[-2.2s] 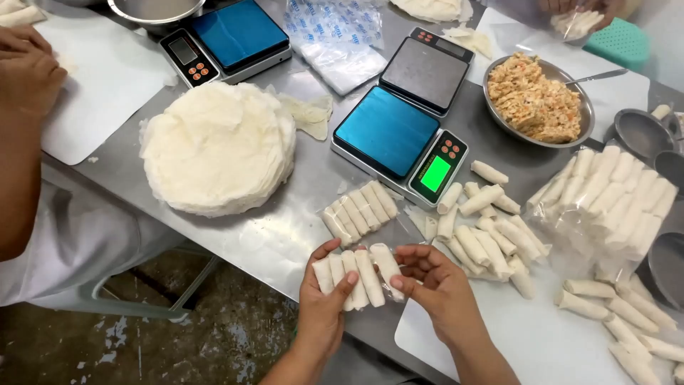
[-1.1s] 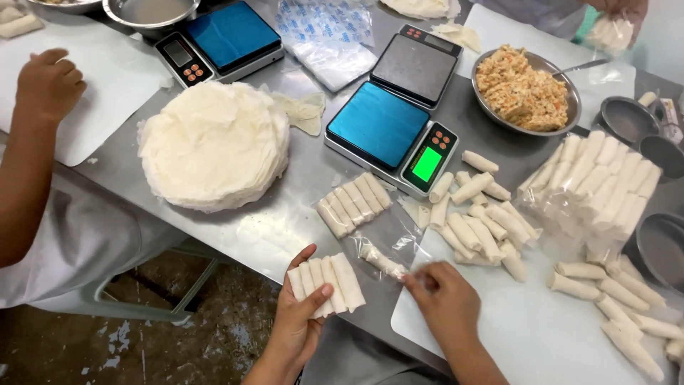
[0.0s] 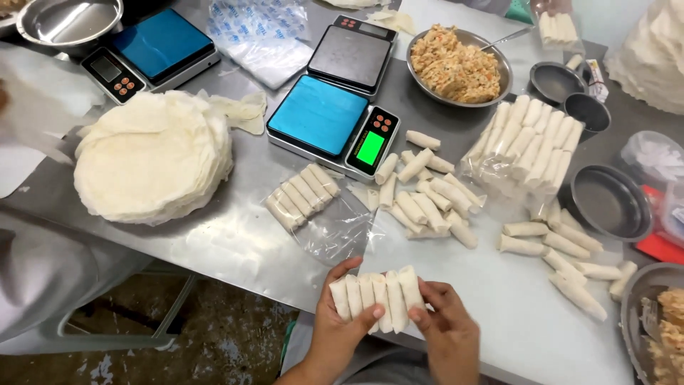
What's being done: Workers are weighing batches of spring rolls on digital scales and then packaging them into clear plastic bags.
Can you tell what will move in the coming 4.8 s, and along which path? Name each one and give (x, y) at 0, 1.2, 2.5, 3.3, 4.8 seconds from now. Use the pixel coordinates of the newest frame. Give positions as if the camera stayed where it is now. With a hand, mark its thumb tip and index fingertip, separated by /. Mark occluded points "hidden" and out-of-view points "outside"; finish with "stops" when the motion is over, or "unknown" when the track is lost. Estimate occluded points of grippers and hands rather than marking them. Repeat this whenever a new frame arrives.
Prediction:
row of spring rolls: (376, 298) (373, 278) (329, 257) hidden hidden
clear bag of spring rolls: (313, 209) (313, 209) (310, 242) (677, 313) outside
left hand: (382, 307)/(358, 260) (355, 287)/(352, 283) (342, 315)/(357, 300) (362, 278)/(369, 256) (582, 265)/(603, 268)
right hand: (409, 309)/(418, 282) (371, 297)/(396, 259) (351, 287)/(366, 247) outside/(673, 251) outside

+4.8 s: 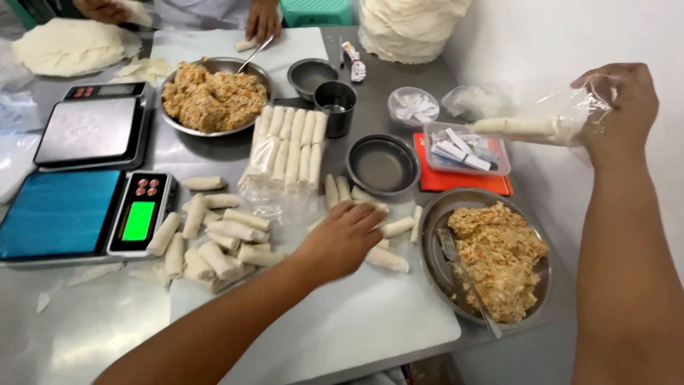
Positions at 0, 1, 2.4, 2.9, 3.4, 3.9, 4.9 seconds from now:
clear bag of spring rolls: (531, 123) (476, 140) hidden hidden hidden hidden hidden
clear bag of spring rolls: (286, 150) (286, 150) (123, 152) (214, 141) (9, 215) (86, 226) (61, 294)
left hand: (364, 242)/(380, 235) (402, 144)/(417, 141) (117, 255)/(120, 221) (145, 205)/(154, 210) (178, 281)/(178, 242) (180, 279)/(175, 245) (26, 361)/(89, 311)
right hand: (595, 96)/(605, 85) (516, 178)/(503, 144) (26, 70)/(48, 95) (161, 62)/(175, 85) outside (152, 195)/(165, 201) (49, 255)/(79, 269)

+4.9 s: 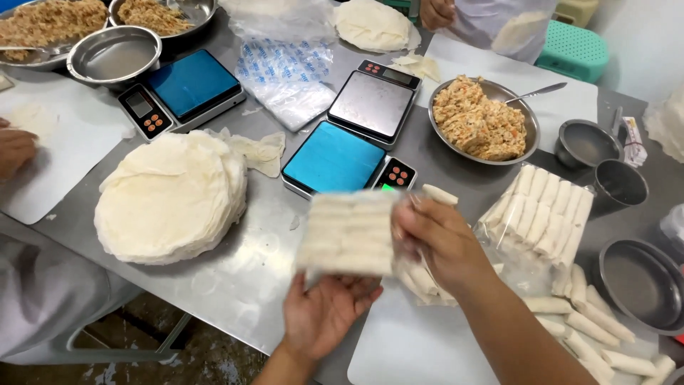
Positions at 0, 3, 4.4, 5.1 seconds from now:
clear bag of spring rolls: (351, 233) (381, 367) (361, 331) (383, 340)
spring roll: hidden hidden outside (538, 381)
left hand: (302, 265)/(353, 254) (331, 323)/(395, 323) (311, 291)/(379, 287) (339, 301)/(412, 303)
right hand: (401, 214)/(404, 234) (430, 370)/(427, 353) outside outside/(531, 359)

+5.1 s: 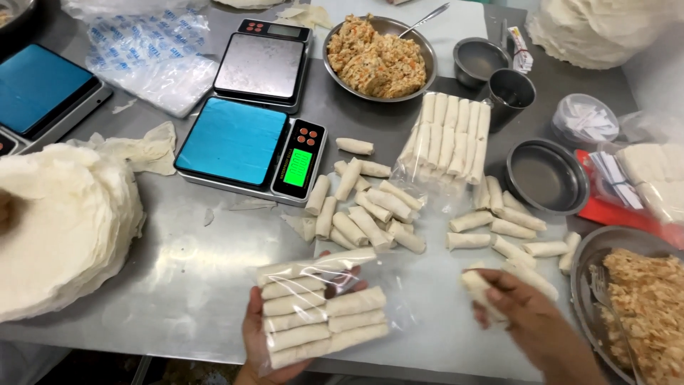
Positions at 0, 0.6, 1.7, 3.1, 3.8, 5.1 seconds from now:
clear bag of spring rolls: (323, 307) (358, 326) (299, 310) (275, 306) (252, 306) (240, 302)
spring roll: (481, 292) (400, 312) (516, 252) (513, 254) hidden hidden
spring roll: hidden hidden hidden hidden (386, 204) (413, 205)
left hand: (257, 285)/(339, 261) (289, 294)/(366, 276) (228, 286)/(308, 247) (201, 286)/(280, 245) (171, 291)/(251, 241) (162, 295)/(241, 243)
right hand: (488, 294)/(472, 274) (414, 324)/(411, 299) (506, 259)/(520, 248) (527, 243)/(522, 240) (387, 221)/(394, 197) (420, 215)/(420, 202)

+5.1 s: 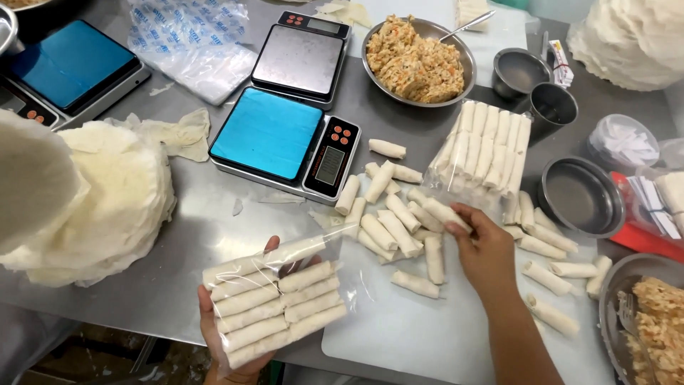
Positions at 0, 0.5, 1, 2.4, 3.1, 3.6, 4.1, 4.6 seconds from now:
clear bag of spring rolls: (276, 299) (302, 298) (299, 300) (364, 329) (415, 230) (265, 133) (267, 134) (269, 181)
spring roll: (445, 215) (428, 211) (446, 227) (396, 307) hidden hidden hidden hidden
left hand: (202, 285)/(279, 240) (228, 277)/(306, 237) (227, 275)/(303, 235) (294, 289)/(384, 274) (288, 298)/(302, 259) (301, 293)/(311, 271) (301, 292)/(312, 271) (242, 271)/(252, 237)
right hand: (452, 226)/(452, 213) (429, 225)/(433, 207) (456, 224)/(443, 207) (428, 312)/(426, 296) (485, 195)/(474, 197) (340, 120)/(340, 133) (350, 114)/(357, 145) (277, 202)/(280, 222)

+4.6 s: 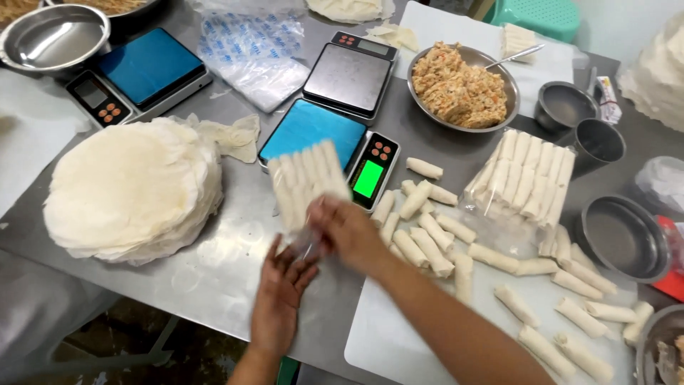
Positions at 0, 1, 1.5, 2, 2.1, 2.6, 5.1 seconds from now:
clear bag of spring rolls: (310, 187) (272, 259) (269, 259) (273, 263) (273, 264) (270, 264) outside
clear bag of spring rolls: (524, 179) (372, 130) (313, 136) (313, 136) (313, 136) (313, 137) (321, 132)
left hand: (277, 269)/(288, 238) (321, 325)/(316, 277) (298, 322)/(308, 308) (306, 350)/(314, 339) (291, 341)/(300, 330) (261, 328)/(279, 316) (316, 271)/(329, 256)
right hand: (316, 208)/(316, 226) (415, 99)/(401, 104) (396, 159)/(380, 119) (378, 173)/(385, 173) (370, 181)/(364, 174) (323, 176)/(323, 166) unknown

